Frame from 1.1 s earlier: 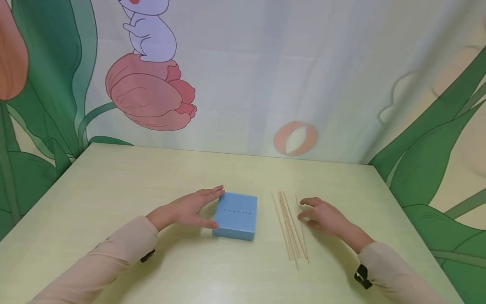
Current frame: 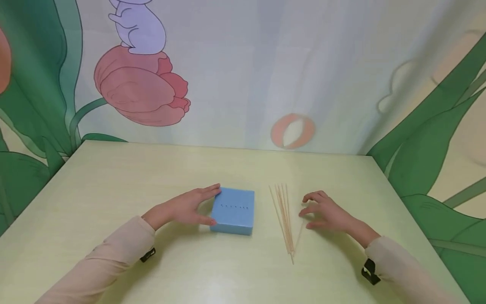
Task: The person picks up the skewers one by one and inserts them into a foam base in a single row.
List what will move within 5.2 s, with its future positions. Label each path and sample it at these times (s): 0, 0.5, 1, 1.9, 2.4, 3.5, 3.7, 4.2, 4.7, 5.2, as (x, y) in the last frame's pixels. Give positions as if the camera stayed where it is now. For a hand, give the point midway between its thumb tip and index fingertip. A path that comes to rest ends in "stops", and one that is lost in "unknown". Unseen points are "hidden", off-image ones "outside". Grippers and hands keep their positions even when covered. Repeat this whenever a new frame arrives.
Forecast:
thin wooden skewer: (301, 228) (305, 227) (317, 204) (280, 175) (259, 166) (229, 174) (228, 176) (225, 180) stops
right hand: (298, 214) (303, 218) (309, 203) (276, 177) (254, 174) (228, 179) (226, 180) (226, 183) (250, 187) (274, 200)

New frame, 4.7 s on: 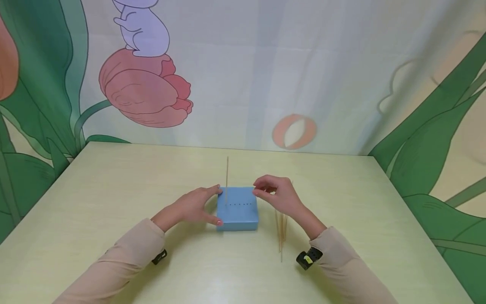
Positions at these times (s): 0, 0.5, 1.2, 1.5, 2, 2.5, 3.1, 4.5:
thin wooden skewer: hidden hidden (288, 211) (290, 210) (288, 212) (289, 212) (301, 189) (287, 169)
right hand: (253, 187) (276, 200) (286, 206) (287, 206) (285, 207) (287, 206) (291, 191) (282, 173)

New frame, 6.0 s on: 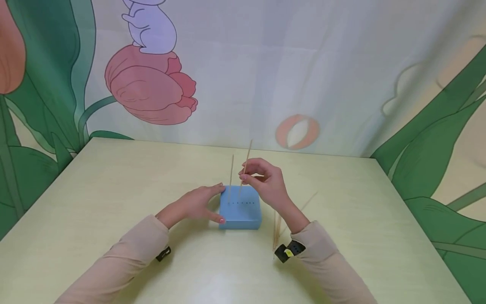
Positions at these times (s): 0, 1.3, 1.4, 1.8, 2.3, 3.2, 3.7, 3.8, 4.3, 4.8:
thin wooden skewer: (245, 167) (236, 176) stops
right hand: (242, 170) (233, 177) (233, 179) (233, 180) (248, 186) (275, 210) stops

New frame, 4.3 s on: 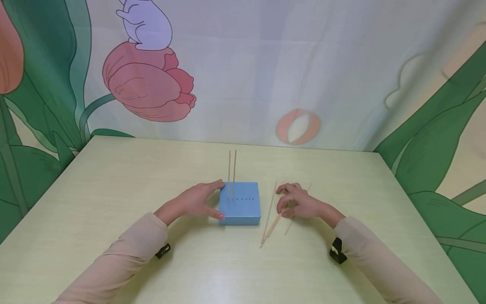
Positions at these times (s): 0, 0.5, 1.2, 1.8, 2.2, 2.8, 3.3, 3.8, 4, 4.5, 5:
thin wooden skewer: (282, 214) (283, 211) (288, 195) (289, 185) (288, 174) (281, 164) (265, 159) (251, 161) (248, 164) (244, 171) (246, 167)
right hand: (278, 209) (278, 208) (280, 195) (281, 184) (281, 177) (272, 168) (257, 164) (244, 169) (242, 170) stops

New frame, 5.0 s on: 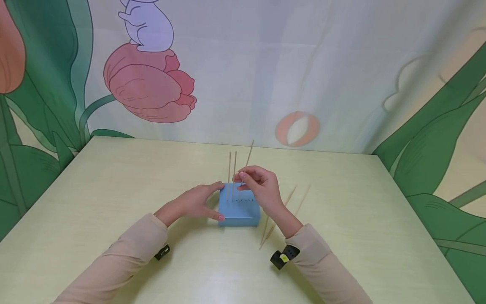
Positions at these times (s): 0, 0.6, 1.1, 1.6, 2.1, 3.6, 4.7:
thin wooden skewer: (246, 168) (243, 170) (239, 176) stops
right hand: (239, 173) (237, 175) (235, 179) (235, 180) (251, 184) (269, 201) (272, 205)

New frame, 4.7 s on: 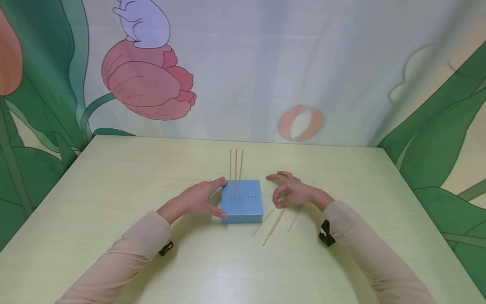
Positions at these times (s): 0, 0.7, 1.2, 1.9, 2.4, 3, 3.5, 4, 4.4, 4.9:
thin wooden skewer: (273, 209) (293, 193) (286, 175) (284, 164) (275, 160) (254, 163) (247, 168) (247, 169) (246, 173) (246, 173)
right hand: (275, 202) (287, 194) (286, 179) (279, 171) (269, 168) (251, 171) (245, 175) (244, 176) (243, 179) (244, 180)

